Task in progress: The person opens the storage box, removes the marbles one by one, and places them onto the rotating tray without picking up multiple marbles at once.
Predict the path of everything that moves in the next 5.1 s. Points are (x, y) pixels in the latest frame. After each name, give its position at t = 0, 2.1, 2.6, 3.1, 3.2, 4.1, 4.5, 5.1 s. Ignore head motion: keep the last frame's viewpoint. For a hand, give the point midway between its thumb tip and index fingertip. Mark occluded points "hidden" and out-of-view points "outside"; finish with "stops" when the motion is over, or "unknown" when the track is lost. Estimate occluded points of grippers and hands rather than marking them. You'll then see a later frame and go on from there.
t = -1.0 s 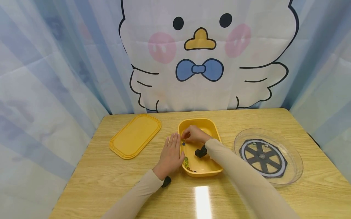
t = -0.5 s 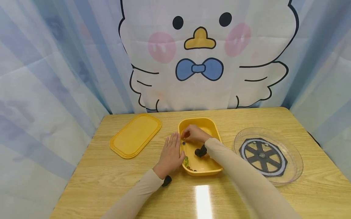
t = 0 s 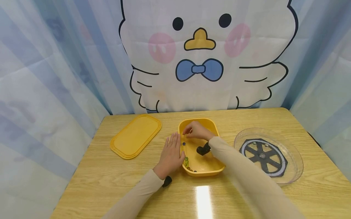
pale green glass marble: (184, 136) (246, 130) (262, 135) (265, 138) stops
right hand: (186, 136) (245, 129) (261, 135) (263, 137) (263, 138) (263, 140) (265, 138) (262, 124)

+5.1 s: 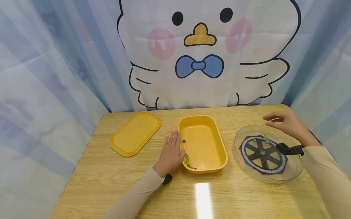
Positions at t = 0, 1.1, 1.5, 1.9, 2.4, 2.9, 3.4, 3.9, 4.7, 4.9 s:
blue glass marble: (184, 141) (184, 141) (184, 141) (184, 141) (184, 141) (184, 140) (184, 140) (190, 133) (228, 130) (240, 132)
right hand: (263, 121) (199, 123) (189, 130) (185, 136) (184, 140) (184, 142) (184, 140) (190, 134) (228, 132) (239, 133)

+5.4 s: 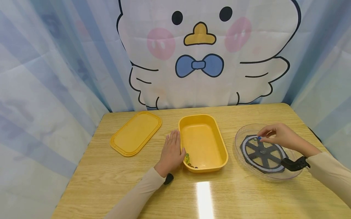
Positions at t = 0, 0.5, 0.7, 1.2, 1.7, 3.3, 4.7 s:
blue glass marble: (259, 139) (269, 146) (271, 148) (274, 152) (274, 153) (268, 153) (268, 153)
right hand: (259, 139) (268, 147) (269, 149) (272, 154) (273, 155) (231, 130) (187, 150)

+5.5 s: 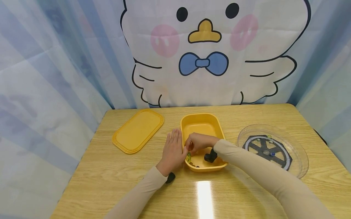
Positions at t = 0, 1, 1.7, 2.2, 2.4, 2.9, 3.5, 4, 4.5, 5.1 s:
green glass marble: (189, 154) (190, 151) (199, 135) (219, 128) (228, 128) (247, 134) (252, 145) (252, 149) stops
right hand: (190, 153) (190, 150) (198, 136) (218, 130) (227, 130) (246, 135) (250, 145) (251, 149) stops

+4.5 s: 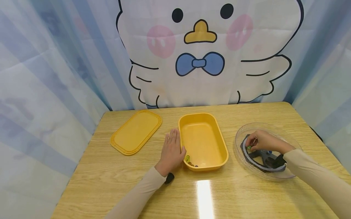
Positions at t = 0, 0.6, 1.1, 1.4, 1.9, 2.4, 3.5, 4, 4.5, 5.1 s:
yellow glass marble: (188, 156) (188, 156) (188, 156) (188, 156) (188, 156) (188, 156) (188, 156) (188, 156) (188, 155) (193, 143)
right hand: (248, 149) (248, 148) (249, 141) (248, 132) (229, 121) (204, 128) (188, 154) (188, 157) (189, 155) (193, 143)

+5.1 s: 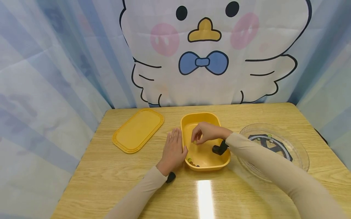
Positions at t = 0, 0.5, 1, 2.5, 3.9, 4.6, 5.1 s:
yellow glass marble: (195, 142) (213, 131) (244, 130) (264, 149) (264, 149) hidden hidden
right hand: (195, 143) (213, 132) (243, 131) (263, 149) (263, 149) (242, 130) (210, 136)

